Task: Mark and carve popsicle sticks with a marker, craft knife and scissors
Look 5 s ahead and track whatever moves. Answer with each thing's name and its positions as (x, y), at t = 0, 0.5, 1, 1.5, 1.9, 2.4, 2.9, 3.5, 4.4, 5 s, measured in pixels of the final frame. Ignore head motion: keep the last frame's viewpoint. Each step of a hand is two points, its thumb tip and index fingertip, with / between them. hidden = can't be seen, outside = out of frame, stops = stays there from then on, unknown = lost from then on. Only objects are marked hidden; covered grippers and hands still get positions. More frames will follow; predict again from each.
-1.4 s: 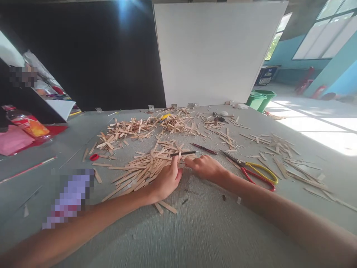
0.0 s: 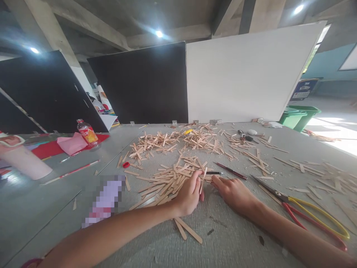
left hand: (202, 176)/(207, 176) (206, 180)/(209, 178) (213, 190)/(213, 186) (208, 191)/(212, 183) (206, 188)/(211, 183) (202, 189)/(208, 190) (202, 188)/(206, 190) (203, 188)/(208, 189) (208, 187)/(211, 180) (212, 193)/(214, 183)
right hand: (215, 184)/(214, 186) (217, 185)/(215, 187) (233, 190)/(218, 186) (230, 191)/(218, 191) (218, 190)/(215, 192) (216, 190)/(214, 193) (215, 189)/(214, 193) (215, 188)/(214, 192) (229, 190)/(217, 188) (228, 189)/(219, 190)

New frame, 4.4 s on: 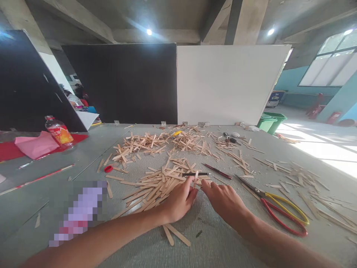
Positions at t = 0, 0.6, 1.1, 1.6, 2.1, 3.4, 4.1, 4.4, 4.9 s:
right hand: (216, 190)/(206, 189) (216, 190)/(207, 190) (216, 189)/(207, 190) (210, 191)/(201, 189) (209, 191)/(201, 189) (208, 190)/(203, 191) stops

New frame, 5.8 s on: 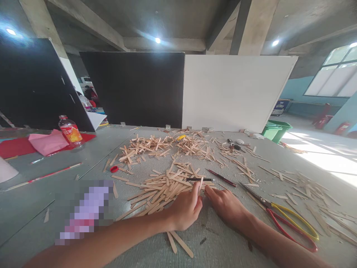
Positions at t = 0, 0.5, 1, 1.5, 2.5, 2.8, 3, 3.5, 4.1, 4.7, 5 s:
wooden popsicle stick: (200, 185) (201, 185) (200, 184) (201, 187) (200, 184) (207, 184) (208, 189) (206, 186) (206, 183) (209, 190) (199, 181)
slim metal craft knife: hidden hidden hidden hidden hidden hidden hidden hidden (220, 196) (230, 200) (220, 176)
left hand: (200, 198)/(204, 190) (200, 198)/(203, 192) (202, 197)/(205, 187) (201, 201)/(204, 188) (202, 197)/(204, 183) (208, 195)/(208, 198) (208, 195)/(204, 209) (207, 193)/(202, 206) (206, 191)/(201, 204) (207, 191)/(204, 204) (202, 184)/(204, 190)
right hand: (207, 194)/(208, 198) (209, 194)/(208, 199) (218, 195)/(210, 195) (216, 197)/(209, 197) (221, 193)/(211, 193) (224, 193)/(220, 199) (223, 193)/(223, 203) (227, 196)/(218, 202) (208, 189)/(218, 203) (215, 194)/(225, 206) (210, 173)/(210, 180)

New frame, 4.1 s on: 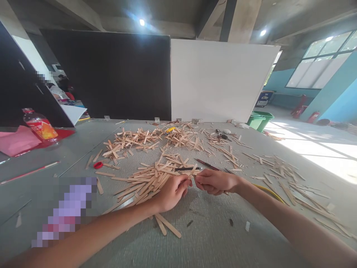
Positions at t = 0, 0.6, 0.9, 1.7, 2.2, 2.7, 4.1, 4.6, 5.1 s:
wooden popsicle stick: (192, 173) (195, 179) (186, 171) (192, 179) (190, 183) (190, 181) (184, 179) stops
slim metal craft knife: (205, 183) (215, 186) (206, 164) (200, 169) (197, 173) (197, 173) (209, 200) stops
left hand: (192, 180)/(188, 192) (193, 180)/(191, 192) (188, 173)/(191, 179) (190, 183)/(190, 191) (188, 188)/(190, 193) (187, 186)/(187, 192) (187, 175)/(184, 185) (186, 175)/(184, 185) (187, 175)/(186, 180)
right hand: (194, 178)/(203, 189) (200, 181)/(209, 191) (196, 163)/(197, 169) (195, 174)/(195, 178) (192, 174)/(198, 181) (192, 174)/(195, 181) unknown

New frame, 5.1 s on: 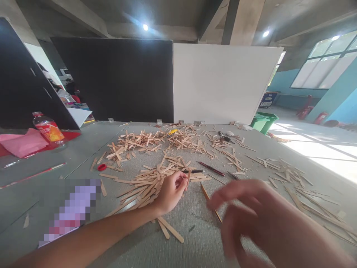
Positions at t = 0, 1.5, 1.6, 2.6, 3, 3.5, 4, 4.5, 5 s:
wooden popsicle stick: (187, 181) (196, 180) (196, 180) (196, 168) (194, 162) (198, 169) (199, 170) stops
slim metal craft knife: (211, 203) hidden hidden (209, 189) (237, 171) (227, 199) (226, 203) stops
left hand: (189, 179)/(188, 183) (192, 181)/(196, 180) (192, 181)/(196, 181) (193, 169)/(199, 171) (193, 166)/(197, 168) (197, 181)/(197, 166) (196, 187)/(201, 166) (193, 189)/(202, 169) (193, 190)/(203, 169)
right hand: (225, 243)/(206, 207) (204, 183)/(200, 181) (204, 183)/(200, 181) (223, 203)/(212, 201) (231, 172)/(232, 180) (226, 203)/(210, 189) (222, 206)/(206, 190) (222, 206)/(203, 191) (223, 205)/(206, 191)

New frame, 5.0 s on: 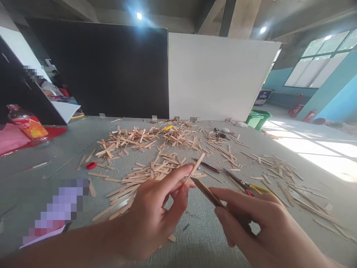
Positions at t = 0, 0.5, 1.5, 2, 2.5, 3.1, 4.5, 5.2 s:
wooden popsicle stick: (193, 171) (193, 169) (193, 172) (194, 173) (193, 171) (190, 168) (197, 200) (194, 192)
slim metal craft knife: (220, 205) (219, 203) (220, 202) (224, 203) (221, 199) (224, 188) (214, 190) (223, 177)
left hand: (186, 190)/(197, 168) (191, 183)/(191, 173) (191, 183)/(195, 179) (188, 187)/(195, 179) (191, 181)/(193, 175) (190, 176)/(192, 173) (185, 204)/(194, 217) (197, 184)/(197, 196)
right hand: (217, 206)/(201, 191) (211, 205)/(195, 191) (212, 206)/(198, 197) (216, 206)/(206, 206) (214, 200)/(202, 200) (214, 180)/(204, 187) (199, 195)/(207, 209) (211, 178)/(211, 190)

